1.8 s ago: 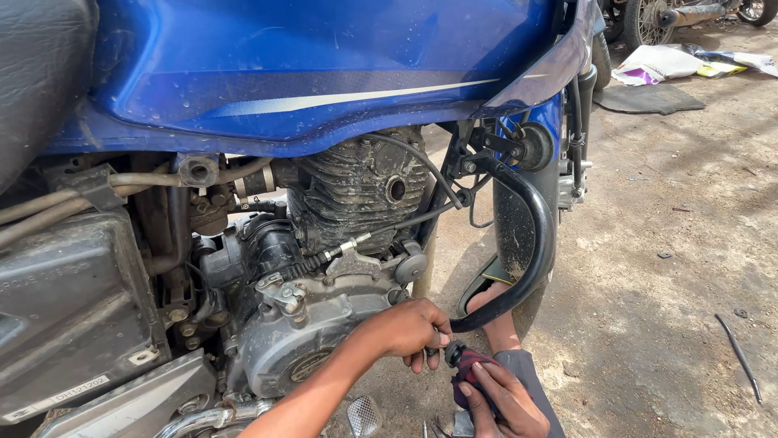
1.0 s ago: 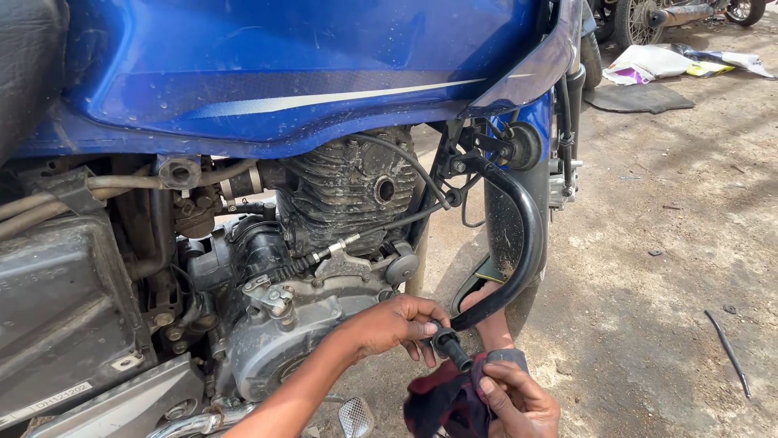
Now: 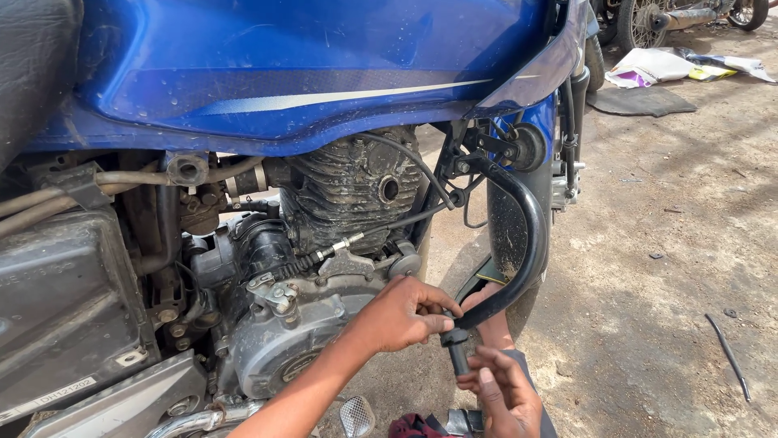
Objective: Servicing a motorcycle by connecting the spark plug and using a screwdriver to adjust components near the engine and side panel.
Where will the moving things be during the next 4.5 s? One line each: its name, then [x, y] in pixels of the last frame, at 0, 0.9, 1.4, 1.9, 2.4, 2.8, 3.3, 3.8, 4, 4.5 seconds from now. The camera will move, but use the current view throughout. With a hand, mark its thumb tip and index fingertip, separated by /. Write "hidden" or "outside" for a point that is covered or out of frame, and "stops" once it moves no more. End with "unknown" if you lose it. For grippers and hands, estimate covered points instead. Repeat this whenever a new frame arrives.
black spark plug cap: [456, 342] [473, 331] [485, 265] [473, 251] [473, 250] [485, 243] [477, 273] [486, 264] [480, 271] [506, 252]
black ignition cable: [415, 159] [416, 155] [427, 176] [431, 176] [426, 174] [423, 174] [420, 179] stops
left hand: [450, 324]/[459, 313] [450, 170]/[452, 158] [463, 201]/[462, 192] [468, 209]/[466, 199] [462, 207]/[460, 195] [466, 215]/[456, 204] [467, 224]/[455, 213] [457, 216]/[450, 205] [464, 219]/[457, 211] [462, 216]/[454, 205]
right hand: [485, 370]/[481, 351] [486, 333]/[479, 304] [500, 260]/[515, 245] [491, 264]/[513, 258] [484, 260]/[505, 255] [484, 252]/[493, 249] [492, 252]/[488, 240] [476, 255]/[483, 228] [475, 251]/[487, 224] [485, 254]/[499, 247]

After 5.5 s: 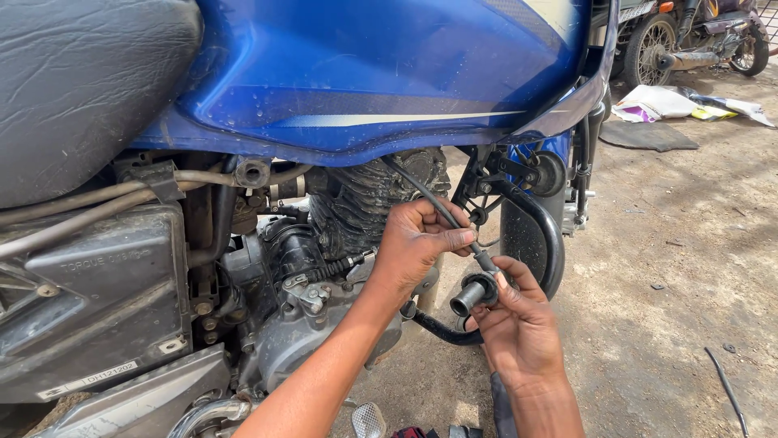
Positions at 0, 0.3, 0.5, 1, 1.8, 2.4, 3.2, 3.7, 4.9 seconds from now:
black spark plug cap: [479, 287] [475, 286] [516, 261] [481, 290] [476, 288] [496, 271] [485, 296] [487, 277] [468, 282]
black ignition cable: [432, 197] [434, 196] [434, 199] [436, 198] [434, 195] [445, 192] [447, 196] [446, 193] [454, 190]
left hand: [472, 234]/[467, 223] [473, 234]/[468, 223] [478, 238]/[472, 227] [478, 238]/[471, 229] [473, 235]/[467, 226] [477, 238]/[469, 232] [489, 245]/[482, 257] [482, 233]/[469, 253] [483, 235]/[477, 255]
right hand: [503, 283]/[496, 262] [487, 287]/[500, 259] [514, 271]/[493, 277] [496, 282]/[506, 267] [491, 286]/[502, 263] [482, 292]/[498, 267] [508, 273]/[488, 268] [484, 279]/[493, 261] [479, 280]/[469, 270]

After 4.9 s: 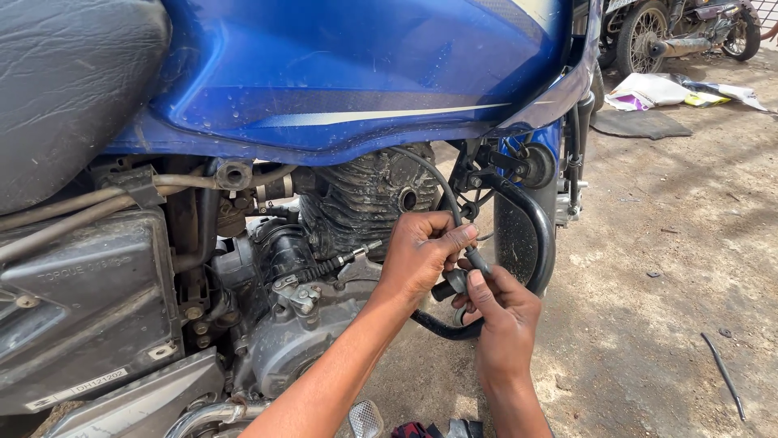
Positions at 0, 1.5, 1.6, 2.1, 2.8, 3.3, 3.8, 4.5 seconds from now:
black spark plug cap: [462, 277] [490, 255] [484, 254] [468, 271] [488, 262] [485, 279] [473, 277] [492, 242]
black ignition cable: [444, 184] [434, 181] [434, 182] [437, 181] [407, 184] [404, 184] [393, 189] [392, 186]
left hand: [475, 229]/[470, 250] [468, 224]/[442, 256] [465, 225]/[446, 254] [473, 226]/[458, 256] [452, 250]/[482, 233] [453, 261]/[462, 258] [439, 256]/[440, 257] [445, 262]/[435, 264]
right hand: [472, 274]/[462, 265] [465, 286]/[488, 271] [454, 281]/[479, 253] [475, 274]/[475, 261] [489, 270]/[493, 250] [490, 273]/[489, 251] [488, 274]/[482, 250] [478, 261]/[475, 253]

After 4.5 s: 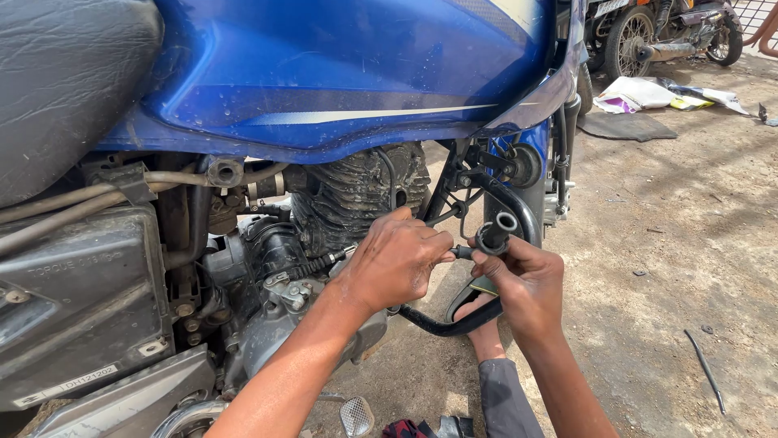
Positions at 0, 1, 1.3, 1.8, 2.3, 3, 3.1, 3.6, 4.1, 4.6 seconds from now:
black spark plug cap: [490, 238] [486, 230] [485, 250] [486, 275] [454, 218] [415, 202] [413, 201] [411, 194] stops
black ignition cable: [393, 183] [400, 181] [402, 179] [397, 177] [420, 176] [390, 178] [389, 179] [385, 171] stops
left hand: [443, 257]/[434, 259] [455, 257]/[442, 258] [450, 258]/[452, 258] [454, 258]/[444, 254] [387, 189]/[397, 169] [380, 183]/[386, 157] [386, 182]/[384, 157] [390, 180]/[377, 150] [382, 170]/[364, 143] [390, 172]/[371, 139]
right hand: [476, 257]/[473, 249] [480, 258]/[478, 220] [476, 265]/[475, 230] [486, 245]/[468, 262] [454, 225]/[463, 208] [417, 216]/[423, 196] [417, 211]/[420, 194] [421, 202]/[417, 190] stops

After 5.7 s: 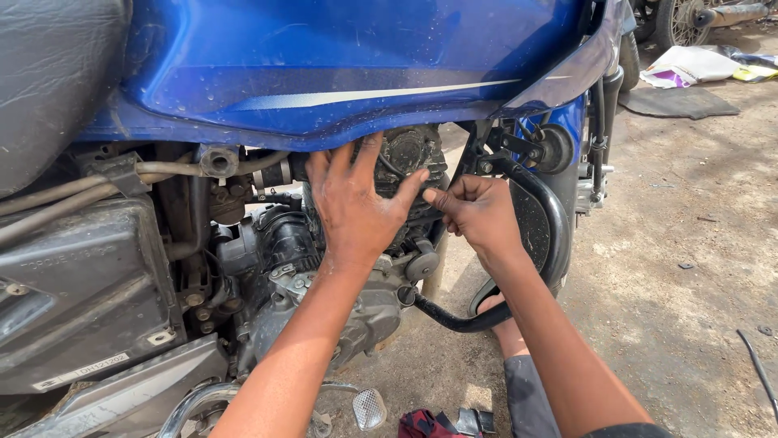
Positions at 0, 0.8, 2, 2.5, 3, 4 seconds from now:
left hand: [423, 174]/[379, 125] [423, 192]/[377, 120] [423, 197]/[378, 125] stops
right hand: [427, 192]/[445, 212] [515, 322]/[524, 315] unknown

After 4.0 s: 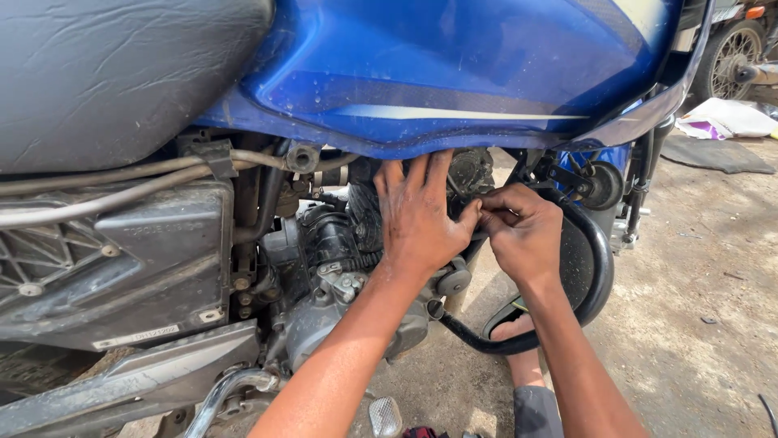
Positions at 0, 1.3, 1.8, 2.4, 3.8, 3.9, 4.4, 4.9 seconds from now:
black ignition cable: hidden [467, 167] [467, 162] [462, 157] [449, 165] [452, 166] [472, 159] [464, 160]
left hand: [475, 206]/[444, 134] [470, 288]/[472, 218] [448, 280]/[466, 220] [450, 263]/[461, 224] [448, 236]/[454, 228] [449, 236]/[454, 227] [455, 224]/[457, 215] [462, 190]/[427, 133]
right hand: [479, 213]/[476, 205] [490, 218]/[491, 204] [486, 217]/[493, 209] [483, 208]/[495, 208] [482, 213]/[495, 217] [479, 213]/[493, 215] [476, 215]/[501, 214] [479, 212]/[503, 211]

